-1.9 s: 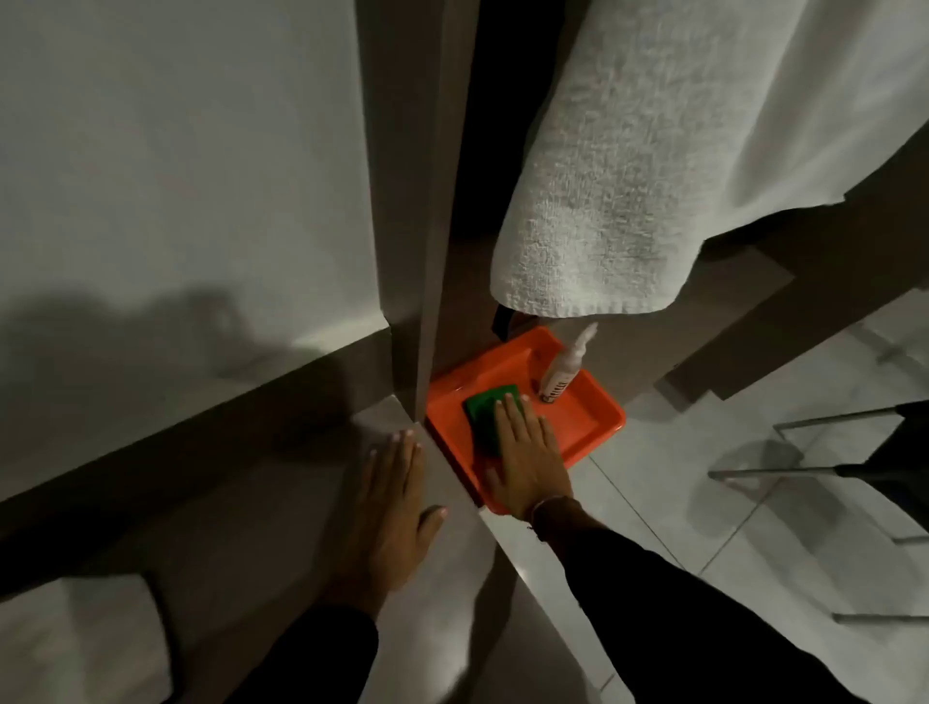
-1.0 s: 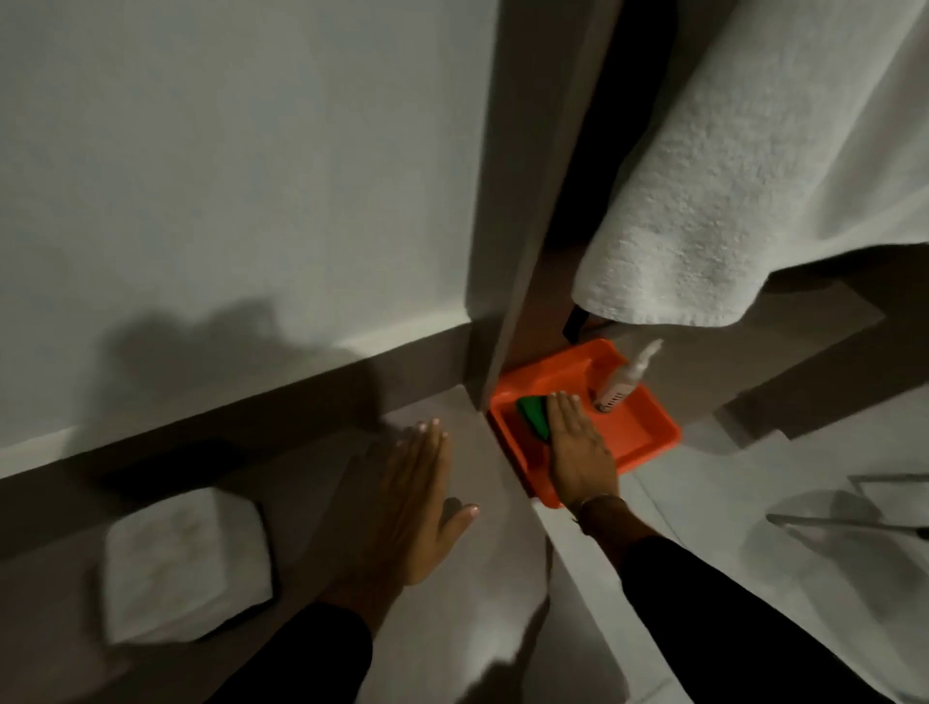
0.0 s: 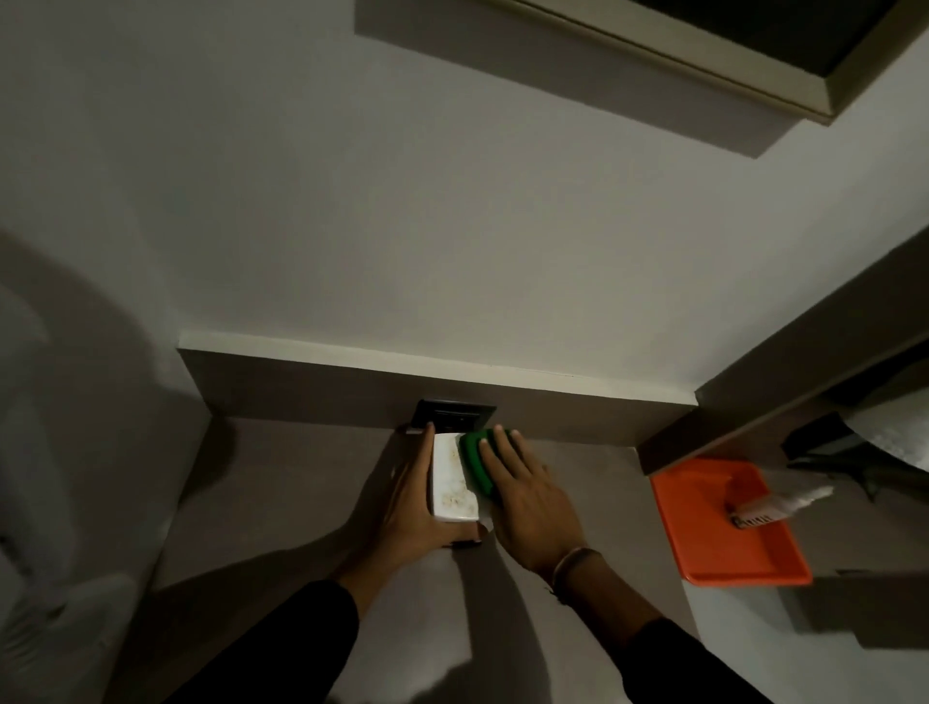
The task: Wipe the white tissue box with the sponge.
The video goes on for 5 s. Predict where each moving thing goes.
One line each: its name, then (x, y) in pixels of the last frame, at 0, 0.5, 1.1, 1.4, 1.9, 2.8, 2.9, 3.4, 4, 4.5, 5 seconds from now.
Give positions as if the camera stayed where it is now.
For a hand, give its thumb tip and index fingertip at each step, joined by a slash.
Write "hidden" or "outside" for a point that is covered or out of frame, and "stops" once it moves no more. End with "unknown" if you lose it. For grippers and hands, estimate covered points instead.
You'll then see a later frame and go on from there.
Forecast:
green sponge: (480, 463) (492, 502) (490, 473) (452, 492) (480, 436) (461, 476) (477, 499) (475, 502) (493, 517) (455, 497) (474, 430)
left hand: (489, 542)/(431, 430) (476, 538)/(452, 448) (475, 533)/(437, 448) (452, 525)/(432, 473) (487, 522)/(434, 450) (459, 525)/(436, 468) (471, 527)/(443, 458) (474, 529)/(445, 454) (473, 525)/(446, 451) (445, 539)/(426, 490) (475, 530)/(430, 448)
right hand: (492, 491)/(487, 436) (514, 531)/(478, 480) (504, 497)/(479, 444) (463, 542)/(425, 484) (491, 454)/(480, 406) (460, 525)/(433, 463) (497, 535)/(457, 481) (496, 541)/(458, 484) (517, 545)/(480, 491) (449, 552)/(420, 491) (472, 474)/(453, 424)

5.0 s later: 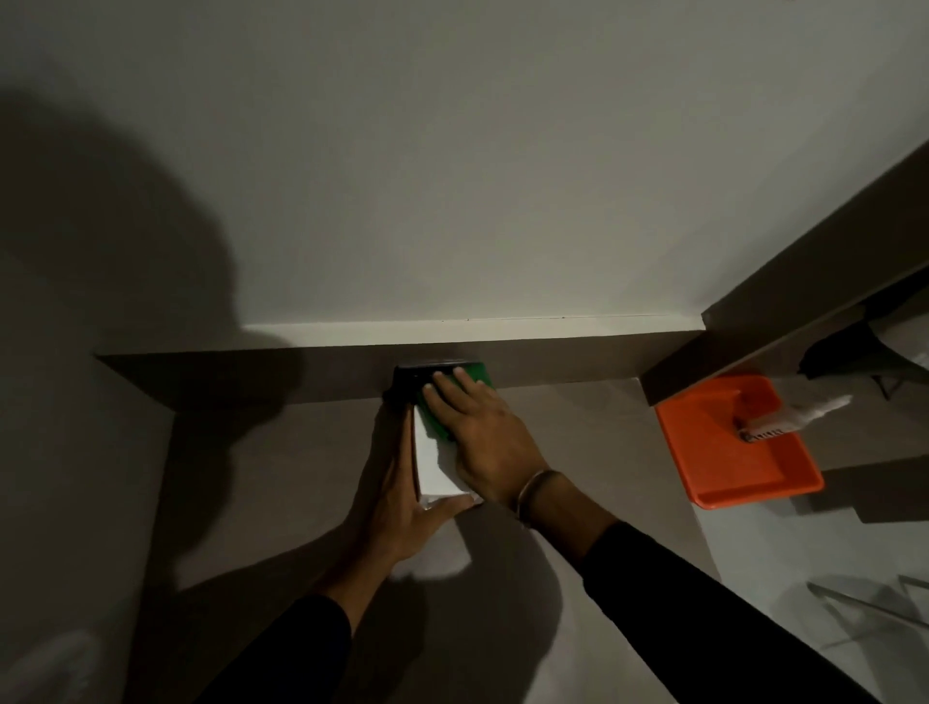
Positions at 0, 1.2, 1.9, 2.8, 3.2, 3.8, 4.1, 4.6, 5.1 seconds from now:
green sponge: (454, 398) (537, 559) (481, 529) (474, 525) (494, 530) (497, 528) (494, 530) (489, 537) (532, 492)
left hand: (471, 499)/(412, 419) (502, 473)/(532, 437) (488, 481)/(513, 447) (496, 476)/(523, 441) stops
right hand: (458, 446)/(431, 393) (532, 583)/(560, 536) (455, 549)/(505, 516) (477, 516)/(496, 496) (492, 531)/(491, 512) (510, 518)/(508, 499) (485, 538)/(490, 509) (497, 536)/(504, 504) (523, 505)/(549, 471)

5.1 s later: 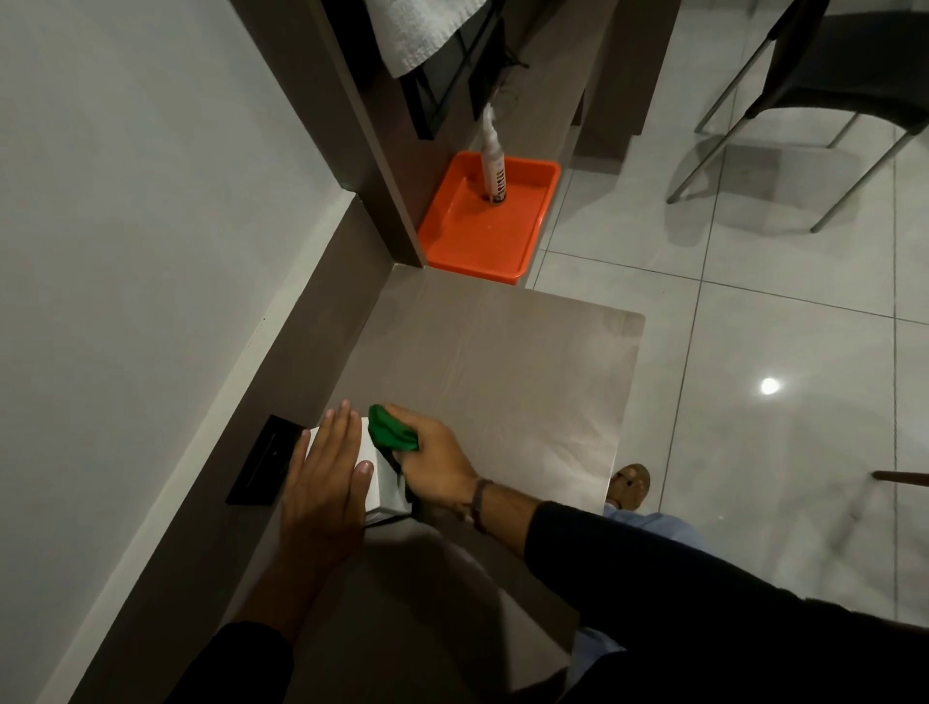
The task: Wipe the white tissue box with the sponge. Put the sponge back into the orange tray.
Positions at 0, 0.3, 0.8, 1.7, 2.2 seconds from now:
green sponge: (390, 435) (401, 500) (407, 453) (385, 403) (467, 208)
left hand: (357, 461)/(350, 418) (357, 461)/(350, 416) (359, 465)/(349, 418) (334, 428)/(295, 418) (461, 301)/(424, 290)
right hand: (395, 451)/(385, 410) (404, 503)/(392, 455) (410, 464)/(399, 425) (407, 402)/(367, 379) (486, 223)/(453, 205)

